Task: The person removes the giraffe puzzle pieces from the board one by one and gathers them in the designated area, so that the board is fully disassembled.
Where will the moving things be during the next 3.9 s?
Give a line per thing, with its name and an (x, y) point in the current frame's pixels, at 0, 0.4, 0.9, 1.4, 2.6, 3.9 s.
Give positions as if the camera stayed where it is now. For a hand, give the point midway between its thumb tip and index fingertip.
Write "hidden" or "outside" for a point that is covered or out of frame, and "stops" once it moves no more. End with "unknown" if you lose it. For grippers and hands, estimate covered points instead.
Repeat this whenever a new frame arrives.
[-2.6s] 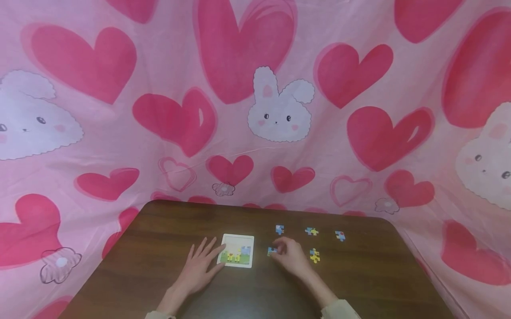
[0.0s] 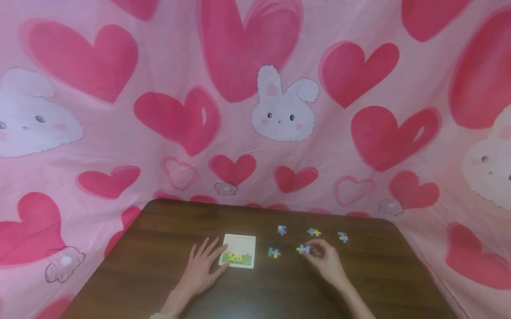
light blue puzzle piece: (303, 249) (339, 256) (349, 264) stops
right hand: (305, 251) (341, 259) (352, 267) (307, 256) (230, 266) (229, 263)

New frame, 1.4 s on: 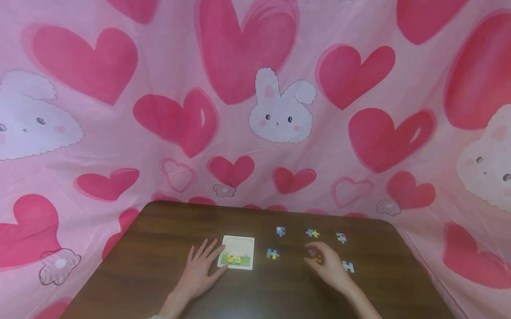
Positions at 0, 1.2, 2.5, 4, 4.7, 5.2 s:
green corner puzzle piece with yellow patch: (225, 260) (225, 260) (225, 260) (227, 257) (243, 251) (275, 276)
right hand: (306, 257) (228, 267) (228, 264) (224, 262) (242, 254) (274, 279)

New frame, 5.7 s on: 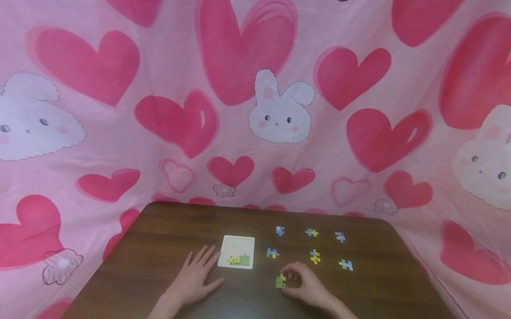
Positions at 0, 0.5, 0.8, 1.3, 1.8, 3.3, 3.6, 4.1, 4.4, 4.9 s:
yellow and green puzzle piece: (235, 261) (235, 261) (235, 261) (235, 261) (234, 261) (283, 269) (300, 278) (321, 288) stops
right hand: (281, 287) (279, 274) (261, 267) (236, 263) (235, 266) (286, 277) (303, 286) (325, 296) (327, 297) (298, 275)

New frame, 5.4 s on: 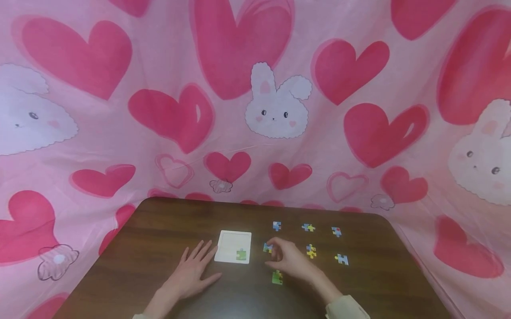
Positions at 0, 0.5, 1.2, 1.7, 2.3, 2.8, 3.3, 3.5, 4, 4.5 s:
green corner puzzle piece: (241, 254) (241, 254) (242, 255) (243, 254) (243, 253) (242, 256) (248, 253) (258, 253) (295, 259) (336, 281)
right hand: (265, 258) (243, 257) (238, 259) (238, 261) (237, 261) (239, 261) (245, 258) (256, 257) (293, 264) (332, 285)

